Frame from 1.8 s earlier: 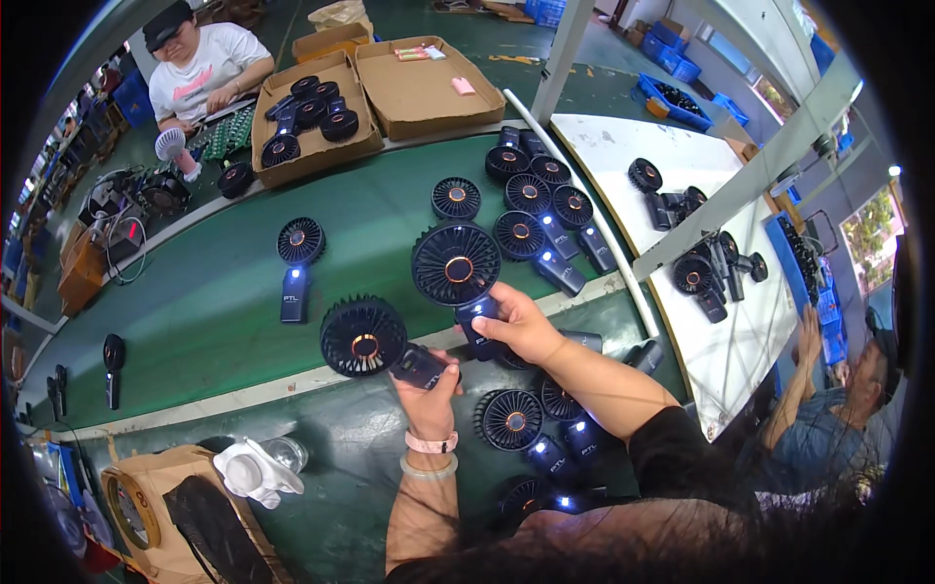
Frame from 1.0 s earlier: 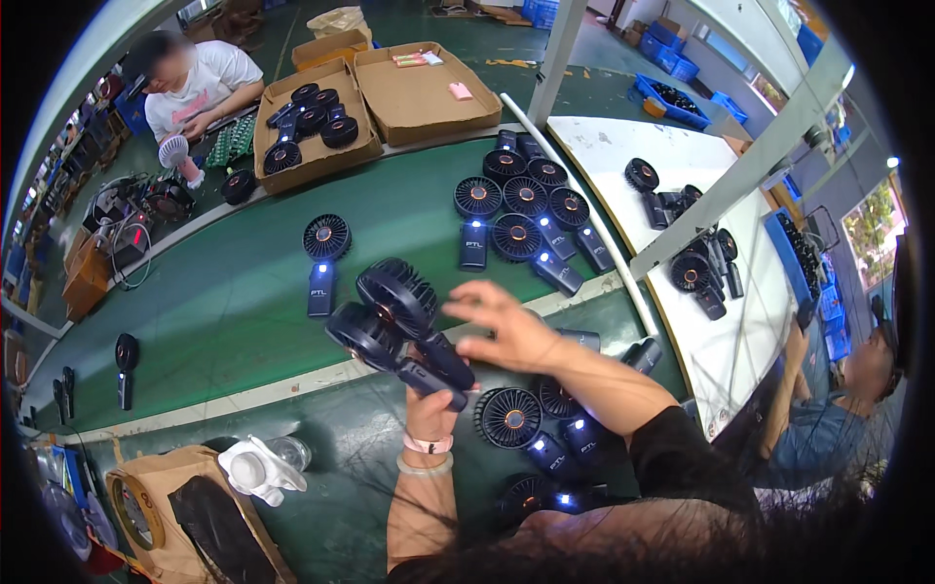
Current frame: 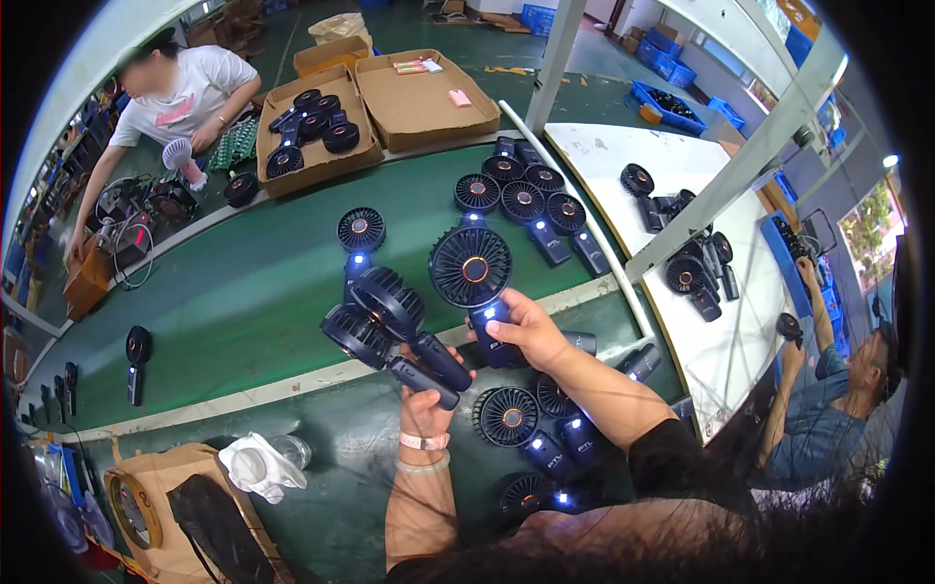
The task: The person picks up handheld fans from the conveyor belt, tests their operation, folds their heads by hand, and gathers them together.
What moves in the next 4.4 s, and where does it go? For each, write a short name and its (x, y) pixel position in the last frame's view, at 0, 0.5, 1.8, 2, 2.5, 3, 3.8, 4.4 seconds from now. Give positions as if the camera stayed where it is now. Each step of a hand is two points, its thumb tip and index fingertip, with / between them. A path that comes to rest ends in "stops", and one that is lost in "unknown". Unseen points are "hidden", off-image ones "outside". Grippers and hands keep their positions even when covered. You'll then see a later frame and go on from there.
dark navy handheld fan: (383, 353) (389, 353) (403, 291) (407, 292) (623, 320) (692, 313) (701, 266) (701, 266)
dark navy handheld fan: (406, 324) (415, 323) (435, 322) (436, 314) (683, 340) (701, 330) (702, 284) (702, 284)
dark navy handheld fan: (478, 288) (477, 293) (453, 364) (458, 356) (712, 359) (701, 353) (697, 310) (697, 310)
dark navy handheld fan: (523, 432) (523, 432) (523, 432) (523, 432) (523, 432) (506, 416) (454, 352) (427, 323)
dark navy handheld fan: (546, 342) (546, 342) (546, 342) (546, 342) (546, 342) (546, 342) (547, 336) (553, 284)
left hand: (438, 395)/(416, 337) (446, 396)/(420, 335) (491, 392)/(467, 349) (499, 408)/(485, 357) (496, 418)/(499, 360) (517, 441)/(495, 413) (442, 390)/(446, 373) (452, 343)/(436, 327)
right hand: (488, 327)/(476, 300) (484, 332)/(473, 301) (452, 404)/(453, 316) (481, 397)/(470, 328) (715, 374)/(671, 353) (689, 376)/(702, 343) (603, 348)/(599, 324) (575, 324)/(553, 300)

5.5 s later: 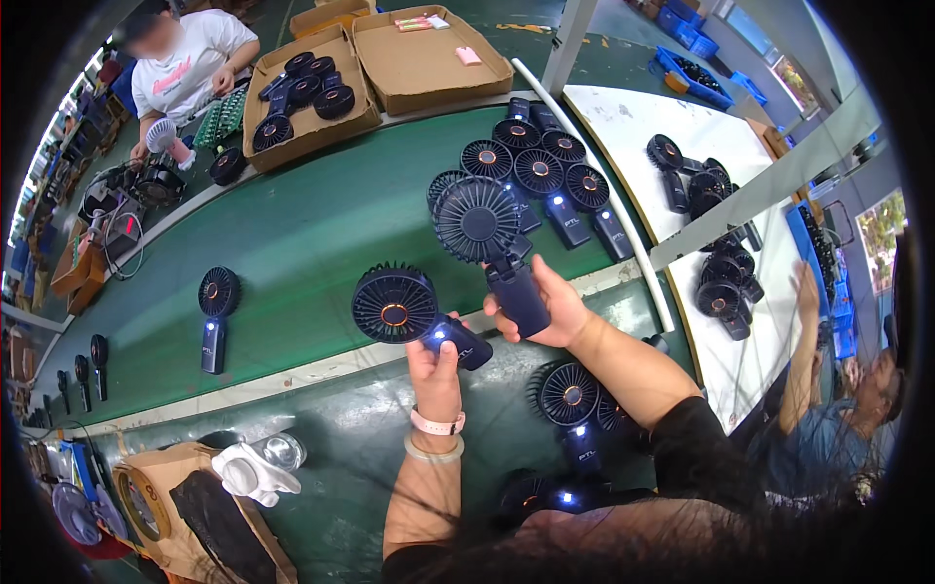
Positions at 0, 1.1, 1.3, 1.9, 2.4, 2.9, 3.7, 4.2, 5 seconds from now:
dark navy handheld fan: (416, 318) (409, 320) (412, 317) (398, 321) (399, 326) (400, 326) (396, 329) (448, 242) (459, 294)
dark navy handheld fan: (491, 248) (493, 263) (493, 261) (429, 292) (431, 296) (429, 294) (429, 309) (469, 262) (495, 284)
dark navy handheld fan: (453, 200) (453, 200) (453, 200) (490, 222) (493, 269) (497, 268) (466, 285) (494, 306) (534, 275)
left hand: (449, 339)/(433, 315) (476, 361)/(452, 326) (474, 363)/(449, 308) (444, 384)/(427, 311) (455, 386)/(428, 311) (461, 381)/(431, 308) (437, 392)/(455, 317) (496, 370)/(465, 314) (483, 364)/(473, 316)
right hand: (538, 258)/(488, 269) (499, 302)/(488, 274) (495, 301)/(488, 274) (504, 259)/(508, 219) (502, 312)/(491, 285) (502, 306)/(494, 282) (497, 321)/(480, 292) (501, 358)/(469, 303) (566, 278)/(486, 303)

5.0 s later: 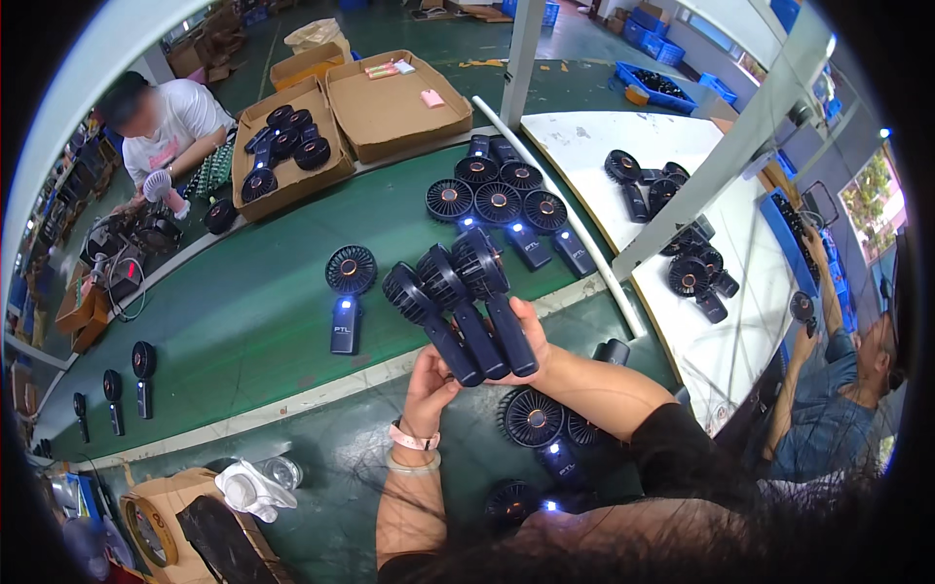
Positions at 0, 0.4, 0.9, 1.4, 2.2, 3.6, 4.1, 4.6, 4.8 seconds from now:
dark navy handheld fan: (428, 320) (489, 323) (690, 281) (782, 308) hidden hidden hidden hidden hidden
dark navy handheld fan: (460, 308) (519, 328) (680, 303) (782, 318) hidden hidden hidden hidden hidden
dark navy handheld fan: (494, 296) (565, 346) (679, 326) (781, 332) hidden hidden hidden hidden hidden
left hand: (457, 383)/(446, 340) (443, 374)/(435, 341) (428, 374)/(423, 359) unknown
right hand: (519, 295)/(450, 325) (603, 401)/(547, 369) (686, 350)/(696, 311) (887, 308)/(854, 225) unknown

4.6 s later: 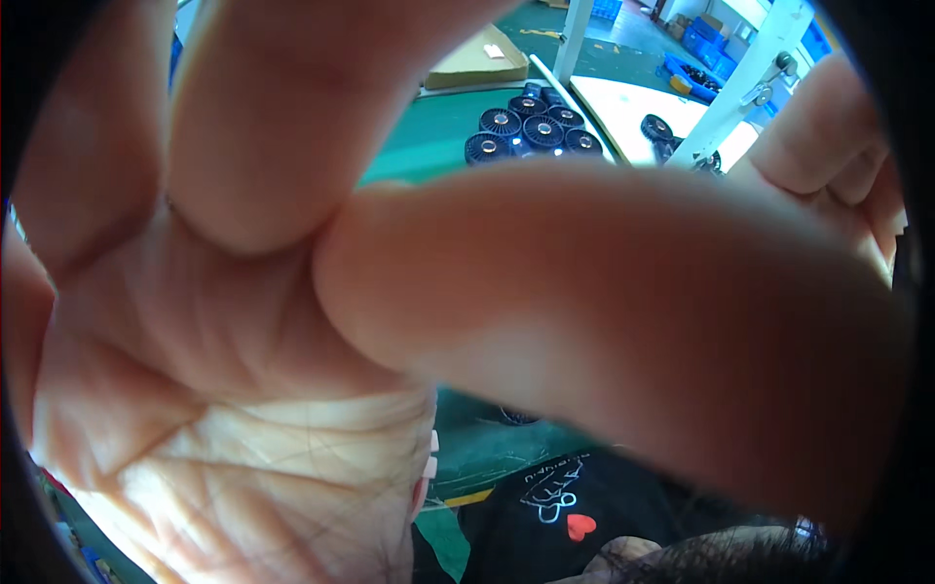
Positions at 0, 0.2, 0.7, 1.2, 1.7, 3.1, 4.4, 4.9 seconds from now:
dark navy handheld fan: (322, 171) (322, 171) (322, 171) (322, 171) (322, 171) (322, 171) (322, 171) (385, 172)

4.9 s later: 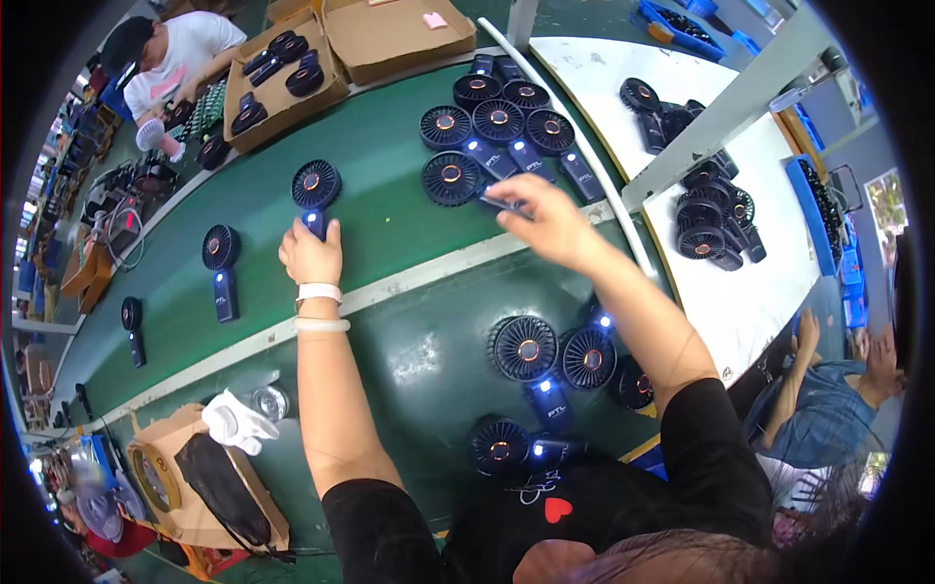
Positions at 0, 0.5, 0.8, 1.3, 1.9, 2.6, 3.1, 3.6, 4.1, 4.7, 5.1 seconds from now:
dark navy handheld fan: (472, 188) (475, 190) (466, 208) (458, 212) (441, 247) (439, 245) (467, 208) (468, 213) (463, 215) (474, 216) (461, 232)
dark navy handheld fan: (314, 204) (393, 251) (395, 248) (409, 257) (382, 279) (381, 277) (401, 263) (415, 283) (413, 283) (410, 282) (385, 279)
left hand: (329, 227)/(294, 219) (381, 294)/(407, 267) (386, 297)/(406, 269) (409, 303)/(418, 278) (426, 320)/(394, 285) (421, 316)/(390, 285) (385, 300)/(404, 271) (436, 304)/(420, 277) (435, 309)/(418, 277) (431, 304)/(412, 279) (440, 306)/(407, 285)
right hand: (503, 217)/(493, 193) (496, 226)/(497, 183) (503, 238)/(468, 239) (475, 256)/(477, 223) (469, 282)/(468, 241) (469, 281)/(469, 241) (509, 227)/(471, 241) (519, 219)/(467, 248) (519, 217)/(463, 249) (487, 256)/(466, 233) (470, 275)/(460, 247)

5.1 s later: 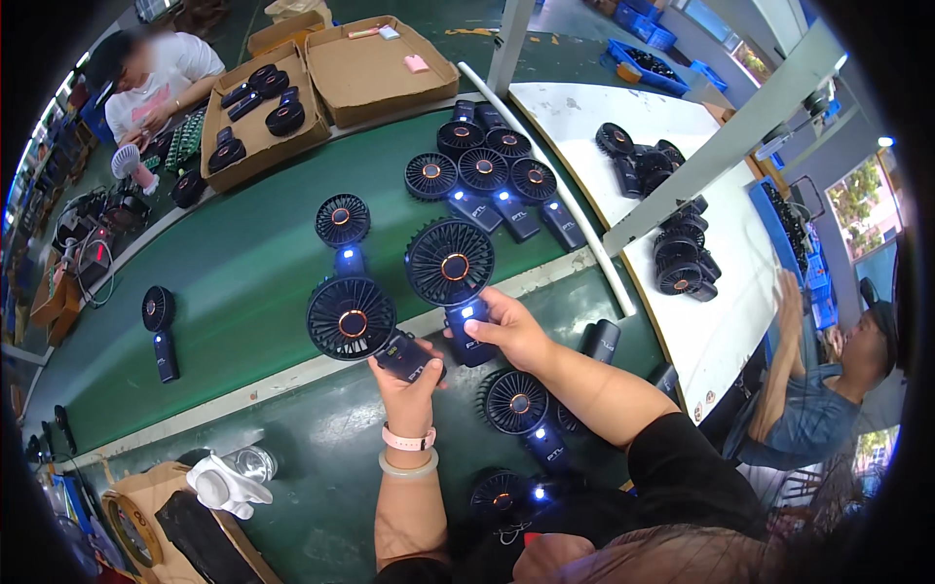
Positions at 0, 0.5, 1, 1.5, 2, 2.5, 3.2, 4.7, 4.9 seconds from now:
dark navy handheld fan: (456, 285) (460, 284) (462, 285) (459, 280) (397, 313) (392, 326) (383, 326) (393, 329) (425, 316)
dark navy handheld fan: (370, 331) (374, 345) (378, 341) (378, 334) (365, 339) (358, 358) (350, 362) (359, 357) (399, 284)
dark navy handheld fan: (527, 422) (527, 422) (527, 422) (527, 422) (527, 422) (496, 399) (475, 297) (432, 307) (462, 357)
left hand: (435, 360)/(400, 339) (447, 367)/(429, 352) (447, 376)/(426, 348) (444, 376)/(417, 329) (407, 399)/(401, 329) (426, 412)/(404, 342) (415, 417)/(395, 344) (424, 407)/(424, 333) (483, 391)/(461, 340)
right hand: (467, 327)/(453, 299) (465, 324)/(457, 301) (466, 324)/(461, 306) (465, 321)/(455, 300) (505, 378)/(508, 355) (519, 427)/(509, 371) (487, 336)/(475, 311) (466, 348)/(446, 311) (449, 398)/(443, 309)

